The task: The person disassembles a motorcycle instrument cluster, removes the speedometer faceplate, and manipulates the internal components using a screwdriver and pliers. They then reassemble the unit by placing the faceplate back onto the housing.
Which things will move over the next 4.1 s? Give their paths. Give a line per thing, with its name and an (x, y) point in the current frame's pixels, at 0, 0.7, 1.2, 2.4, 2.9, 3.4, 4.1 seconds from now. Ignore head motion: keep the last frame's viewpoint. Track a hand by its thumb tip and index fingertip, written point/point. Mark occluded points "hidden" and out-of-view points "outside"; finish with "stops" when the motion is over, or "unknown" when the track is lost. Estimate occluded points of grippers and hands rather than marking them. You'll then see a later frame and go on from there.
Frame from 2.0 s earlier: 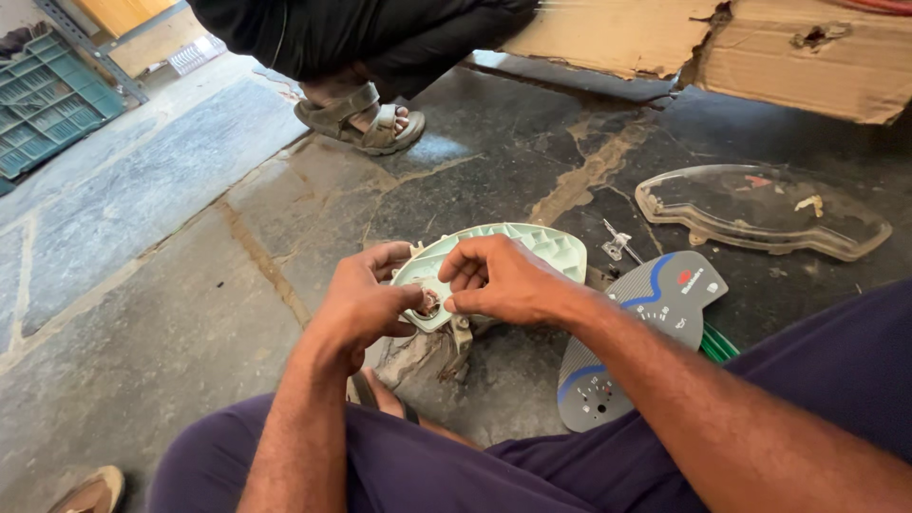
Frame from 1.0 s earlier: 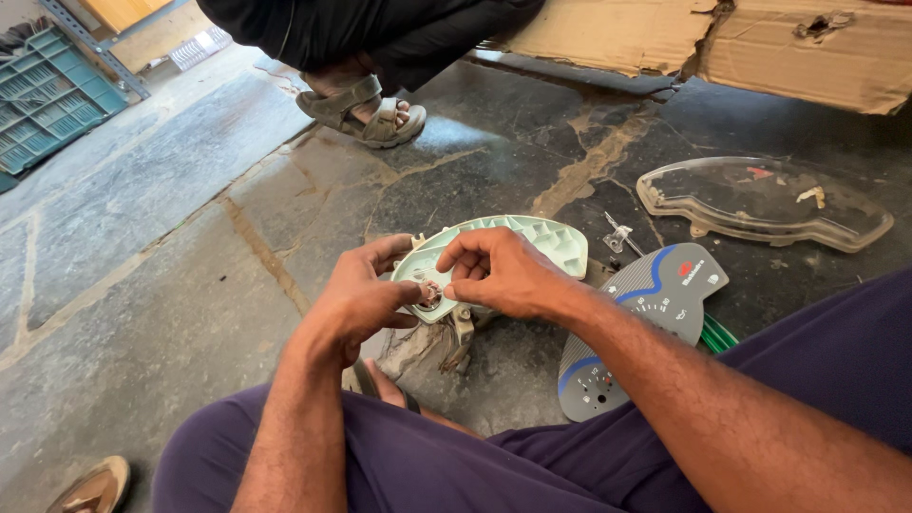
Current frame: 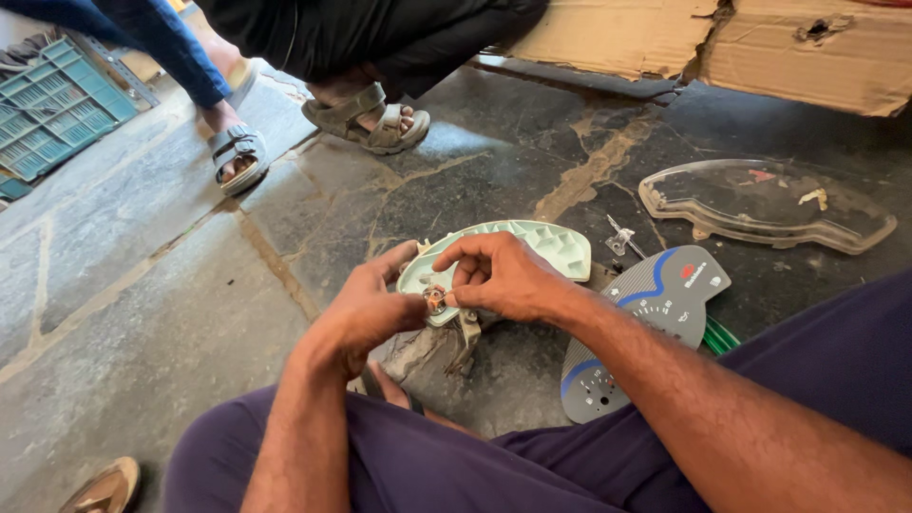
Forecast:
left hand: (427, 304)/(419, 248) (421, 293)/(413, 246) (422, 293)/(412, 249) (427, 292)/(418, 244) (435, 292)/(405, 255) (434, 302)/(422, 267) (431, 305)/(424, 270)

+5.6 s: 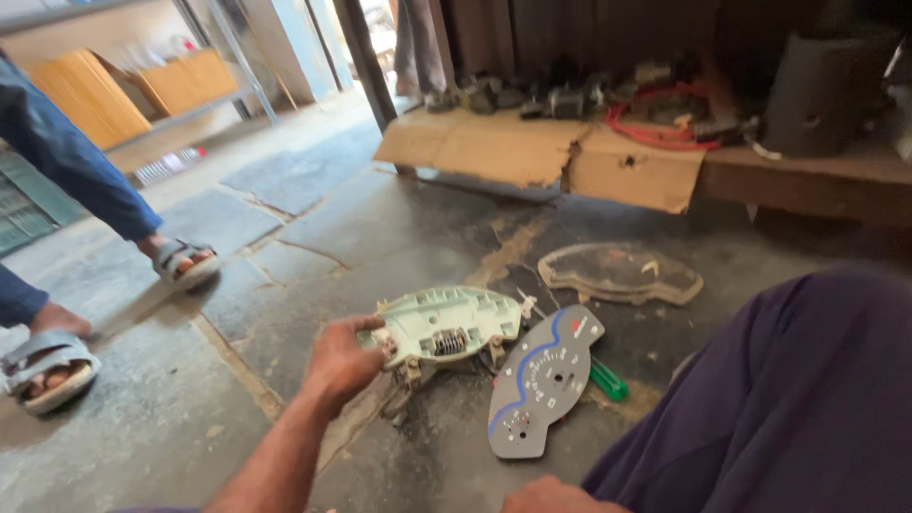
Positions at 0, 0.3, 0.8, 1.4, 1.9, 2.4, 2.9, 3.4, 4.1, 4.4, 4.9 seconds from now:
gray and blue speedometer faceplate: (544, 379) (544, 379) (544, 379) (544, 379) (544, 379) (544, 379) (544, 379) (544, 379) (544, 379) (544, 379) (546, 399)
right hand: outside (535, 505)/(547, 492) (524, 418)/(530, 406) (524, 434)/(526, 415) (529, 430)/(525, 414) (533, 428)/(535, 412) (530, 433)/(518, 395) (532, 419)/(533, 397) (544, 434)/(538, 404) (541, 427)/(537, 399) (579, 382)/(589, 353)

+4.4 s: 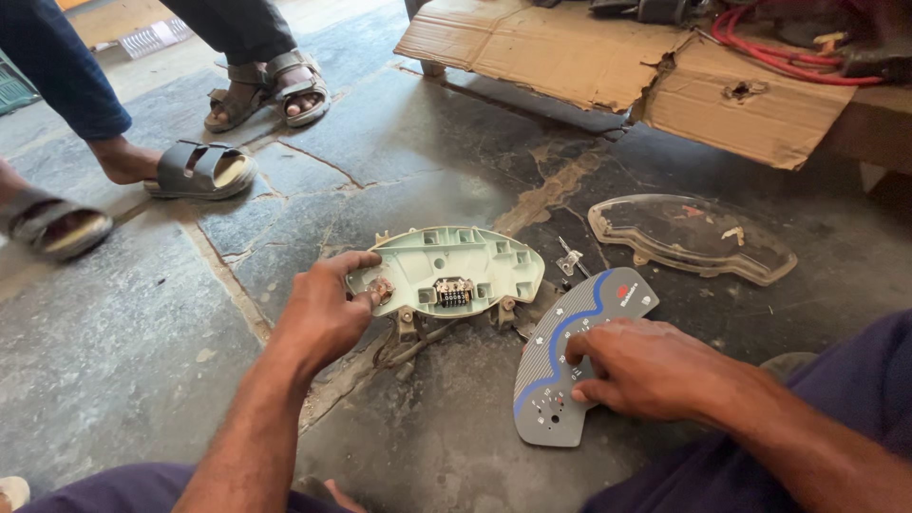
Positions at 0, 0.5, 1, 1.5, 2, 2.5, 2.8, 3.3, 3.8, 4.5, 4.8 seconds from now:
gray and blue speedometer faceplate: (576, 351) (581, 360) (558, 372) (510, 432) stops
right hand: (577, 402)/(569, 360) (623, 338)/(634, 300) (601, 312)/(625, 279) (614, 363)/(622, 308) (604, 301)/(604, 292) (597, 298)/(601, 289) (603, 289)/(608, 284) (607, 285)/(608, 276) (609, 292)/(615, 285) (589, 269)/(586, 259) (557, 272)/(555, 261)

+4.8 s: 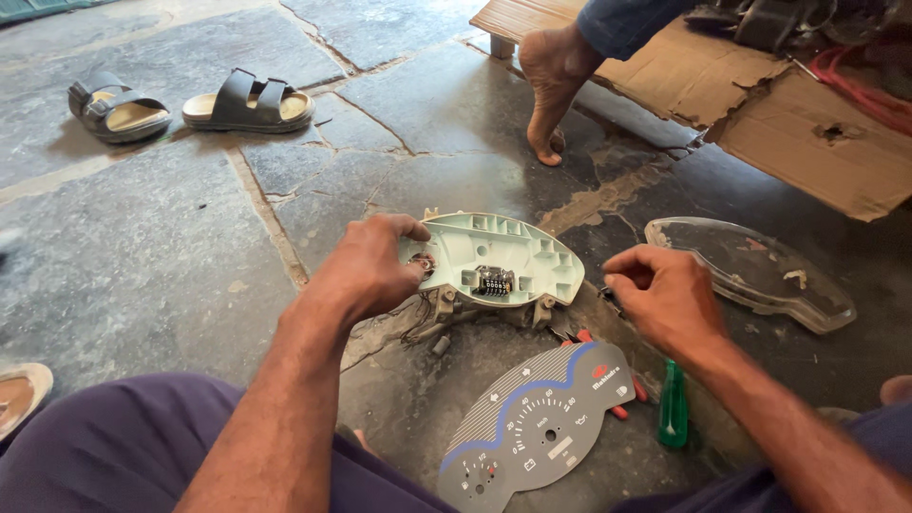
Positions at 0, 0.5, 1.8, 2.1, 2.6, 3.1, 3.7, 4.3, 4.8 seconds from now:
right hand: (610, 277)/(610, 265) (449, 261)/(449, 251) (438, 268)/(439, 261) (440, 268)/(445, 261) (433, 260)/(448, 260) (435, 255)/(453, 259) (441, 258)/(450, 262) (435, 243)/(456, 261) (541, 261)/(562, 271)

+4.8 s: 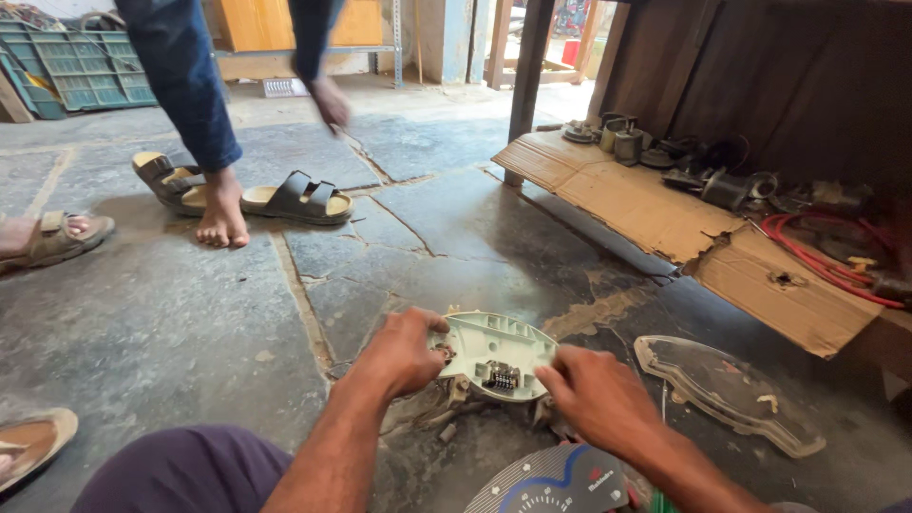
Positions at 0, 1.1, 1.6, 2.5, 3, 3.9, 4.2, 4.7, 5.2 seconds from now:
green-handled screwdriver: (660, 499) (660, 499) (660, 499) (624, 401) (581, 294) (597, 347) (651, 404) (664, 398) (625, 382)
right hand: (541, 370)/(557, 382) (605, 233)/(594, 219) (653, 426)/(617, 407) (661, 428)/(624, 400) (564, 290)/(580, 278) (615, 357)/(618, 342) (671, 421)/(664, 407) (675, 412)/(676, 401) (617, 391)/(624, 379)

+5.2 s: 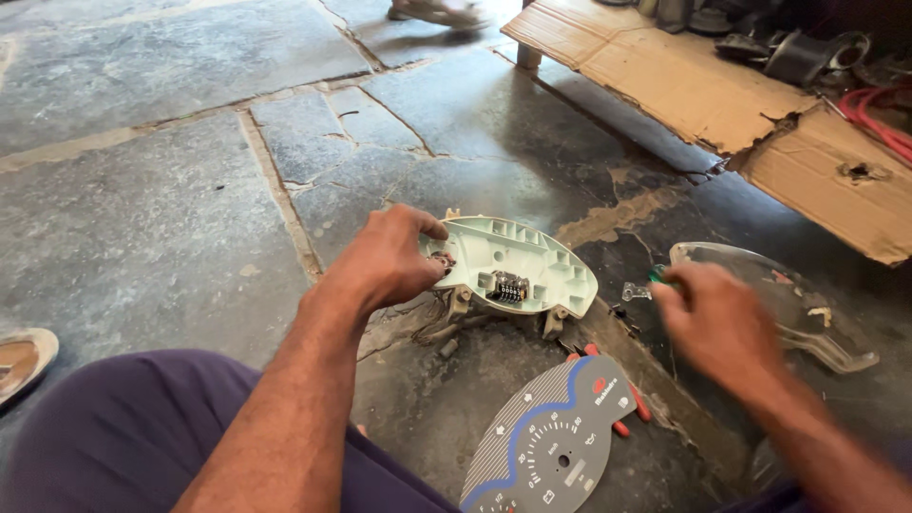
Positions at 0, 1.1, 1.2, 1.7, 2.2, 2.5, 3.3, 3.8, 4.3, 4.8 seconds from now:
green-handled screwdriver: (670, 282) (693, 311) stops
left hand: (442, 266)/(438, 235) (440, 272)/(445, 238) (446, 271)/(443, 237) (429, 273)/(449, 242) (448, 270)/(447, 237) (460, 282)/(468, 248) (462, 247)/(429, 180) (439, 223)/(426, 219) (440, 235)/(443, 247) (424, 234)/(438, 227)
right hand: (654, 290)/(664, 276) (458, 267)/(459, 257) (456, 264)/(464, 257) (460, 266)/(453, 258) (570, 289)/(558, 276) (548, 302)/(537, 301) (635, 346)/(640, 347) (625, 360)/(630, 362) (642, 348)/(653, 340) (621, 379)/(632, 381)

